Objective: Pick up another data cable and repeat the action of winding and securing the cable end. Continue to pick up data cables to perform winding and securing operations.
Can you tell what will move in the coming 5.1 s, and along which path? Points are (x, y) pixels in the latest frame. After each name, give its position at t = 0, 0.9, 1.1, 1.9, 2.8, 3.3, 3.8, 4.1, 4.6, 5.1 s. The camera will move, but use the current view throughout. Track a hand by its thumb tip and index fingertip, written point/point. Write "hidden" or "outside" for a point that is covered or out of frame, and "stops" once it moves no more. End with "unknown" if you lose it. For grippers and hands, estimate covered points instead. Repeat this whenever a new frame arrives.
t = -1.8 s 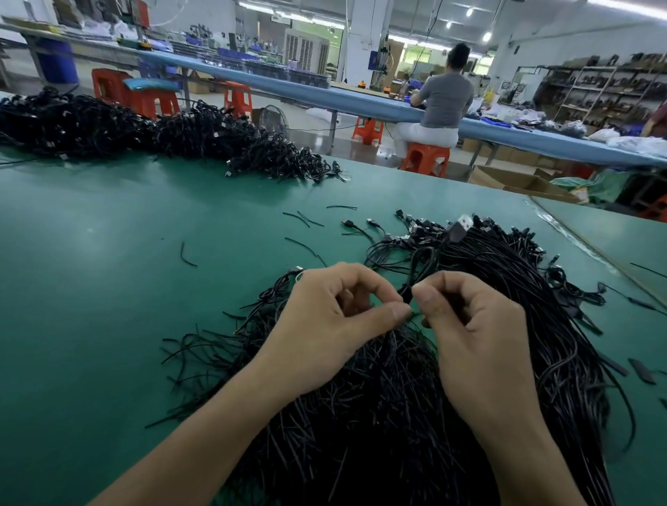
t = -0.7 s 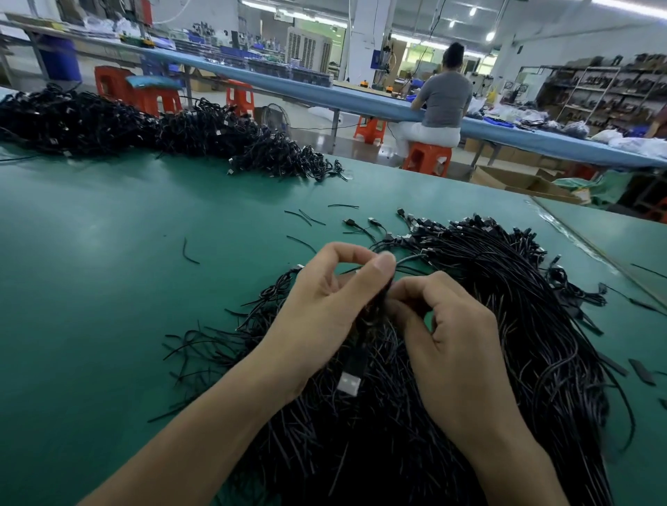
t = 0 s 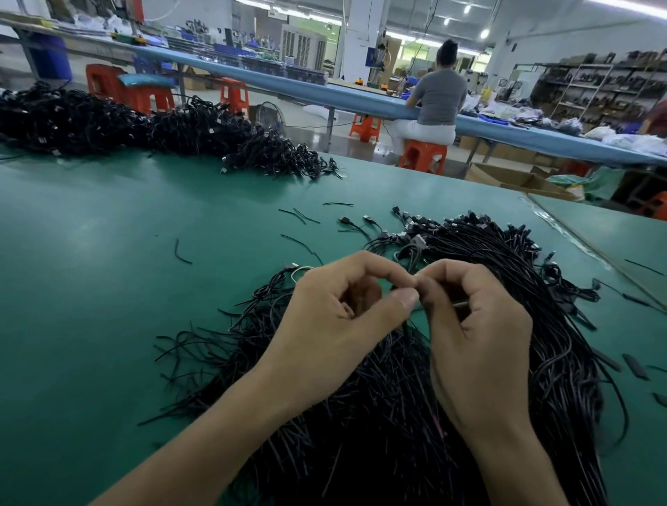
black USB data cable: (414, 284) (372, 301) (385, 296) (277, 276) stops
black USB data cable: hidden hidden hidden hidden hidden hidden (329, 270) (308, 246) (390, 307) (374, 288)
left hand: (412, 294)/(420, 285) (377, 315)/(389, 268) (387, 303)/(397, 279) (271, 290)/(271, 271) (324, 285)/(297, 244) unknown
right hand: (416, 275)/(415, 280) (384, 300)/(378, 302) (400, 288)/(393, 303) (461, 359)/(455, 359) (478, 337)/(465, 338) (314, 327)/(306, 349) (360, 309)/(356, 339) (410, 274)/(392, 301) (402, 322)/(372, 295) (426, 297)/(416, 310)

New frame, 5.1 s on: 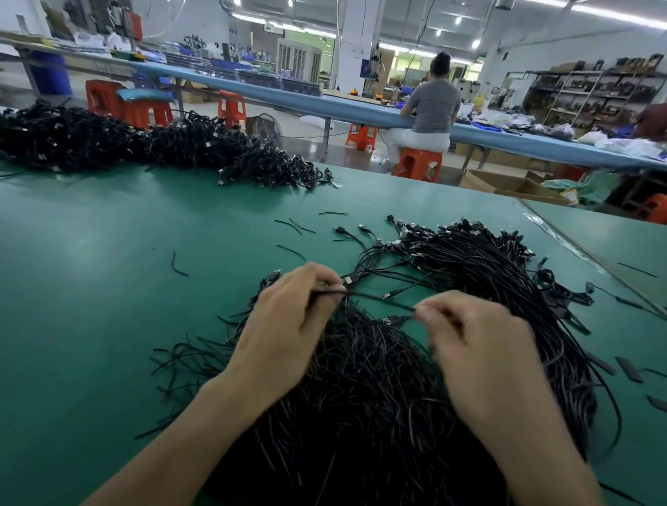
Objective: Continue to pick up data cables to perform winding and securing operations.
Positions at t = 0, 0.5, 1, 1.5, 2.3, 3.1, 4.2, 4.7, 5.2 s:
black USB data cable: (365, 297) (366, 329) (345, 320) (383, 306) (371, 322) (320, 296) (362, 339) (366, 331) (355, 345)
left hand: (338, 286)/(344, 287) (355, 300)/(323, 330) (383, 307)/(352, 329) (384, 300)/(377, 370) (375, 277)/(378, 344) (318, 247)/(350, 244) (380, 283)/(375, 365) (378, 292)/(339, 353) (371, 290)/(377, 342)
right hand: (415, 306)/(405, 318) (395, 332)/(383, 337) (388, 332)/(420, 256) (391, 296)/(376, 301) (370, 315)/(369, 333) (356, 329)/(350, 338) (368, 326)/(380, 343) (368, 330)/(376, 332) (361, 315)/(367, 320)

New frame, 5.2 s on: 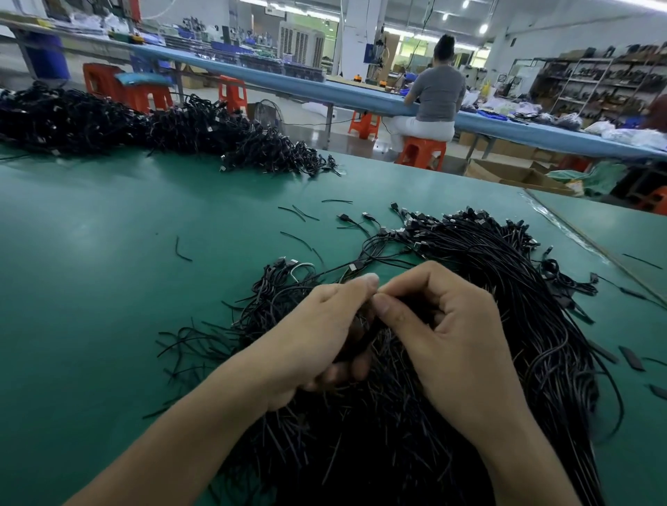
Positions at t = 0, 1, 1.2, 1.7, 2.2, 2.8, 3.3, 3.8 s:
black USB data cable: (363, 329) (318, 270) (317, 272) (343, 290) (345, 287) (351, 287) (351, 290) (348, 326)
black twist tie: hidden hidden (394, 337) (427, 266) (364, 297) (344, 293) (339, 306) (353, 311)
left hand: (378, 274)/(384, 326) (305, 217)/(323, 303) (308, 229)/(320, 307) (354, 267)/(336, 294) (342, 241)/(394, 272) (339, 237)/(389, 288) (350, 251)/(359, 320) (401, 260)/(367, 345)
right hand: (369, 299)/(375, 303) (369, 340)/(385, 356) (390, 324)/(400, 345) (436, 260)/(428, 266) (378, 293)/(372, 302) (356, 302)/(350, 310) (351, 316)/(350, 319) (365, 316)/(359, 321)

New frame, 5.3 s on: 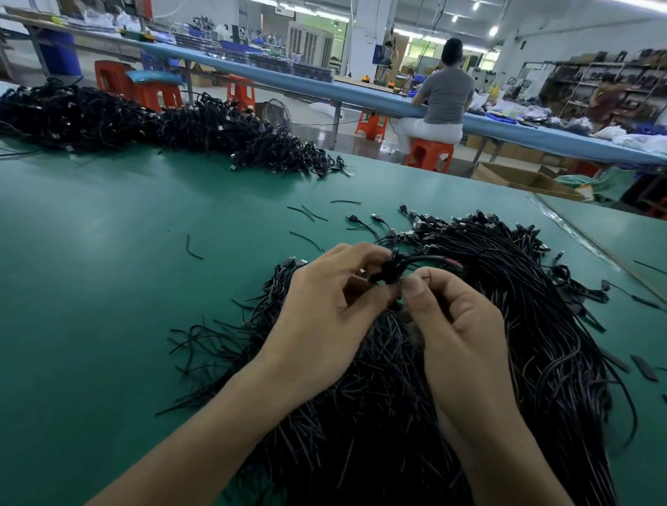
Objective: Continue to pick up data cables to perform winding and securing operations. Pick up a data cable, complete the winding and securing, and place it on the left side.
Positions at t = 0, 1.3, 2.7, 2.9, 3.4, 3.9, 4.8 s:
black USB data cable: (390, 271) (407, 285) (400, 280) (396, 278) (392, 283) (291, 272) (269, 265)
black twist tie: (397, 279) (416, 286) (402, 290) (401, 288) (386, 297) hidden hidden
left hand: (398, 284)/(404, 266) (424, 295)/(408, 272) (409, 299)/(394, 284) (377, 283)/(404, 284) (385, 315)/(387, 287) (288, 287)/(289, 269) (332, 294)/(310, 277)
right hand: (405, 275)/(392, 294) (421, 278)/(413, 284) (408, 285)/(401, 294) (405, 287)/(396, 296) (388, 298)/(380, 307) (450, 356)/(458, 366) (459, 365)/(469, 377)

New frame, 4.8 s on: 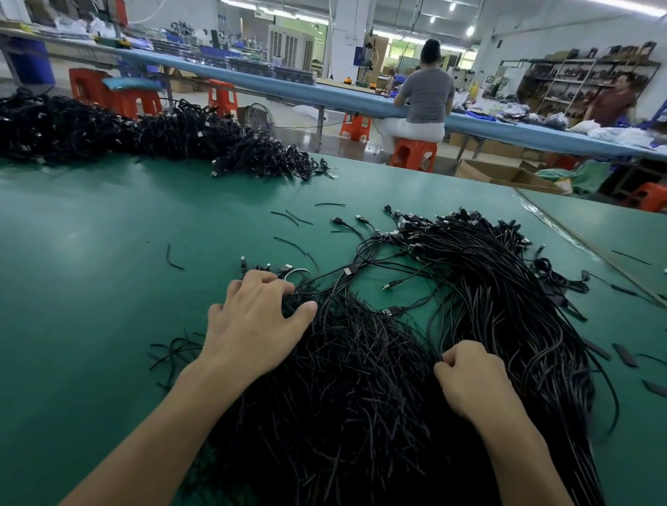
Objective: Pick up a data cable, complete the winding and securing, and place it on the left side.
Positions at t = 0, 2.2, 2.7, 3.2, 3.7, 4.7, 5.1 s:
black USB data cable: (250, 273) hidden (252, 288) stops
black USB data cable: hidden (318, 262) (357, 293) (397, 288) (344, 331) (392, 293) (376, 311)
left hand: (315, 299)/(294, 283) (239, 185)/(235, 201) (338, 272)/(311, 298) (336, 301)/(323, 318) (334, 327)/(338, 321) (383, 323)/(348, 325) (377, 300)/(343, 321)
right hand: (445, 363)/(455, 375) (416, 286)/(394, 315) (399, 341)/(365, 320) (470, 289)/(439, 235) (312, 344)/(319, 297) (454, 324)/(441, 299) (381, 303)/(371, 322)

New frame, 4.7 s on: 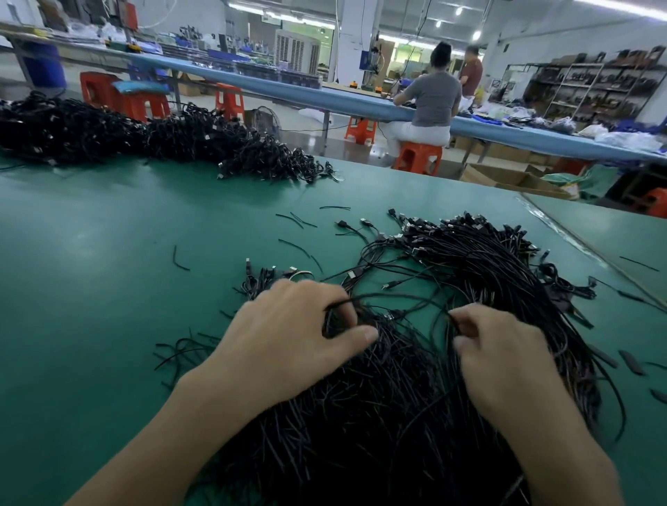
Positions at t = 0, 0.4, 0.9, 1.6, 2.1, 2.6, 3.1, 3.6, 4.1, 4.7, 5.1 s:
black USB data cable: (396, 296) (380, 314) (336, 298) (374, 343) (320, 299) (359, 336) (324, 293) (359, 342) (366, 344) (331, 284) (326, 281)
left hand: (387, 326)/(352, 328) (381, 304)/(348, 324) (357, 244)/(380, 308) (386, 296)/(368, 375) (309, 215)/(364, 231) (389, 288)/(379, 371) (328, 245)/(354, 236) (391, 293)/(368, 354) (382, 298)/(372, 367) (335, 254)/(324, 317) (326, 248)/(326, 320)
right hand: (458, 329)/(445, 304) (386, 307)/(375, 326) (382, 299)/(377, 332) (371, 342)/(378, 351) (371, 324)/(353, 327) (393, 319)/(397, 329) (341, 345)/(344, 370) (372, 328)/(384, 327) (371, 323)/(386, 335) (387, 336)/(400, 350) (379, 365)/(389, 379)

